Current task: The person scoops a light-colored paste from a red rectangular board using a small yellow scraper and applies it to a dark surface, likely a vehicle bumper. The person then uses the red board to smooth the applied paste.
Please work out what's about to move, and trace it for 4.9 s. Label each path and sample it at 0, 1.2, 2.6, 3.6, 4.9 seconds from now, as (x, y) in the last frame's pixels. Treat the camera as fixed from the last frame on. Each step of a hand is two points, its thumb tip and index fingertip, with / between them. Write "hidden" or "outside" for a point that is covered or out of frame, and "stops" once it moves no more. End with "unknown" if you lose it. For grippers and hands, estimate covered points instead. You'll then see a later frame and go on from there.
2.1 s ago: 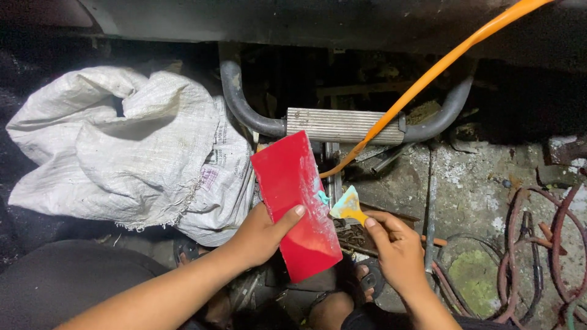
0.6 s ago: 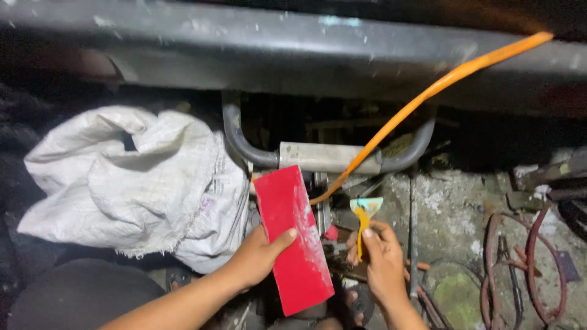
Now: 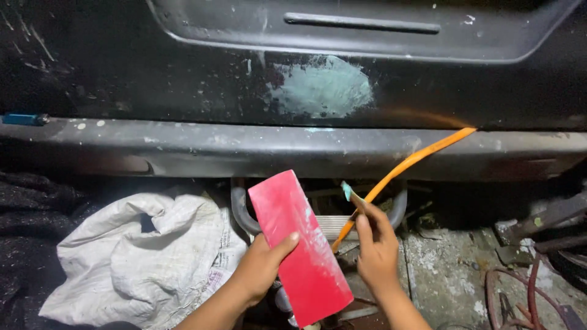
red rectangular board: (300, 248) (303, 191) (300, 204) (298, 192) (279, 201)
small yellow scraper: (356, 200) (348, 113) (376, 116) (360, 116) (361, 106)
left hand: (296, 234)/(303, 235) (298, 176)/(305, 175) (295, 189)/(303, 188) (294, 178)/(302, 179) (274, 188)/(282, 190)
right hand: (361, 218)/(358, 204) (371, 134)/(351, 114) (395, 138)/(372, 115) (374, 135)/(354, 113) (380, 121)/(354, 106)

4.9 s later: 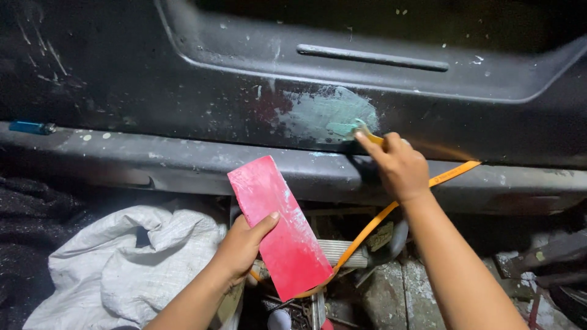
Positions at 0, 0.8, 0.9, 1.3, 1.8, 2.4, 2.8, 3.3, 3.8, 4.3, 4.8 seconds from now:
red rectangular board: (280, 227) (283, 215) (283, 207) (296, 227) (279, 296) (299, 327) outside outside outside (286, 317) (278, 302)
small yellow scraper: (367, 134) (384, 137) (393, 141) (368, 233) (322, 306) (339, 289) (338, 307) (326, 326) outside (342, 312) (329, 320)
left hand: (276, 214)/(284, 215) (283, 206)/(284, 216) (283, 197)/(289, 203) (295, 229)/(308, 236) (282, 312)/outside outside (287, 318)/(301, 313) (292, 327)/(307, 313) outside/(309, 324) (283, 325)/(289, 315) (286, 320)/outside
right hand: (385, 149)/(360, 134) (406, 153)/(379, 137) (416, 161)/(389, 141) (379, 262)/(373, 235) (332, 326)/(329, 301) (344, 315)/(345, 287) (349, 328)/(343, 308) outside/(335, 315) outside/(337, 323) outside/(351, 310) outside/(335, 315)

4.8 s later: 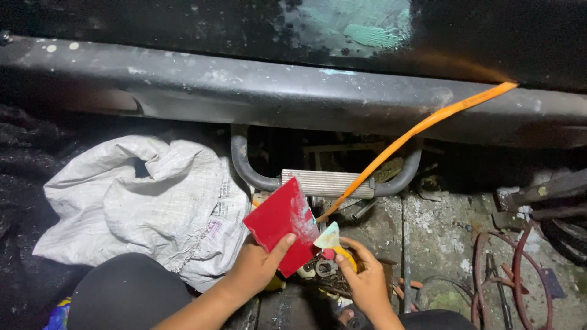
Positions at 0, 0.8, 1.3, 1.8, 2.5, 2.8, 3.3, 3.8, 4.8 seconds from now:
red rectangular board: (283, 226) (306, 244) (298, 250) (307, 262) (296, 241) (308, 241) (287, 236) (295, 243) (289, 231)
small yellow scraper: (333, 243) (334, 244) (354, 239) (332, 241) (330, 241) (329, 243) (336, 235) (330, 234) (339, 237)
left hand: (292, 243)/(287, 262) (309, 259)/(312, 251) (294, 237)/(299, 234) (299, 249)/(312, 245) (302, 251)/(295, 253) (306, 256)/(310, 242) (295, 241)/(292, 250) (294, 235)/(294, 231) (295, 236)/(297, 239)
right hand: (338, 257)/(338, 239) (339, 256)/(340, 239) (355, 254)/(354, 242) (345, 254)/(338, 240) (336, 252)/(335, 238) (335, 253)/(334, 241) (343, 247)/(342, 235) (341, 245)/(338, 231) (347, 244)/(346, 235)

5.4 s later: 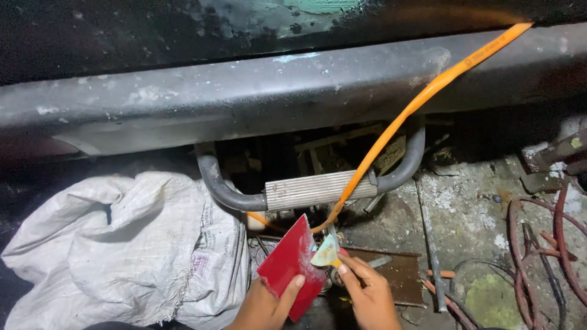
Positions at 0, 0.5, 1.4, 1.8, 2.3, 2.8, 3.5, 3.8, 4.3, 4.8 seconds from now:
red rectangular board: (293, 268) (298, 272) (304, 284) (303, 283) (296, 275) (295, 263) (305, 266) (308, 268) (297, 271) (294, 262)
small yellow scraper: (331, 258) (333, 257) (332, 261) (333, 265) (341, 250) (332, 257) (333, 259) (334, 259) (345, 249) (344, 243)
left hand: (301, 278)/(301, 273) (307, 286)/(300, 284) (297, 273)/(309, 267) (294, 273)/(307, 256) (287, 268)/(297, 252) (301, 274)/(301, 278) (308, 283)/(311, 273) (309, 288)/(313, 253) (298, 269)/(308, 273) (291, 255)/(303, 250)
right hand: (341, 267)/(334, 253) (342, 267)/(337, 252) (347, 270)/(340, 254) (349, 272)/(340, 257) (358, 265)/(347, 249) (343, 266)/(337, 255) (344, 268)/(339, 257) (346, 268)/(340, 257) (356, 261)/(352, 249) (350, 254)/(347, 245)

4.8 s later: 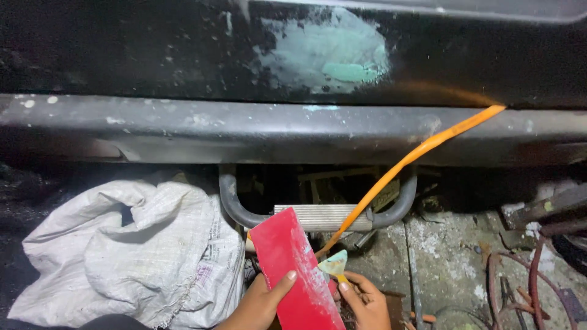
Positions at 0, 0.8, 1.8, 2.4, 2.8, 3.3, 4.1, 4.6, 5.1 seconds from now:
red rectangular board: (294, 280) (289, 257) (291, 252) (288, 220) (325, 112) (326, 78) (322, 68) (331, 93) (326, 112)
small yellow scraper: (338, 270) (363, 90) (388, 95) (427, 110) (422, 218) (395, 231) (370, 242) (376, 242) (376, 241)
left hand: (293, 273)/(303, 270) (284, 246)/(293, 243) (289, 243)/(298, 244) (277, 218)/(281, 219) (319, 107)/(336, 111) (323, 78)/(313, 70) (297, 98)/(319, 27) (346, 113)/(369, 86) (337, 126)/(359, 107)
right hand: (343, 281)/(340, 273) (374, 104)/(378, 90) (394, 111)/(401, 101) (436, 131)/(436, 112) (423, 237)/(432, 221) (400, 250)/(406, 232) (379, 261)/(381, 239) (386, 259)/(387, 239) (386, 260)/(387, 239)

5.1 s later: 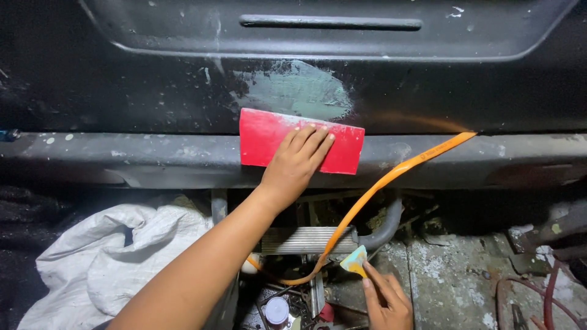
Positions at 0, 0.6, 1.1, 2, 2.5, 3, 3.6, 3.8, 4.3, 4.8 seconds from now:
red rectangular board: (302, 142) (292, 140) (294, 111) (300, 120) (296, 139) (293, 121) (320, 118) (320, 120) (323, 156) (248, 262)
small yellow scraper: (356, 264) (346, 265) (348, 260) (348, 271) (349, 271) (342, 275) (339, 274) (340, 271) (346, 274) (338, 292)
left hand: (313, 155)/(331, 137) (300, 147)/(313, 138) (290, 110)/(314, 106) (314, 137)/(338, 118) (314, 158)/(332, 138) (290, 120)/(307, 116) (347, 130)/(357, 112) (338, 136)/(357, 114) (332, 167)/(355, 148) (243, 264)/(249, 255)
right hand: (365, 283)/(366, 262) (355, 283)/(356, 263) (358, 280)/(359, 259) (357, 289)/(356, 268) (359, 290)/(358, 269) (354, 294)/(354, 270) (351, 293)/(350, 270) (351, 290)/(352, 267) (357, 293)/(357, 270) (349, 305)/(346, 288)

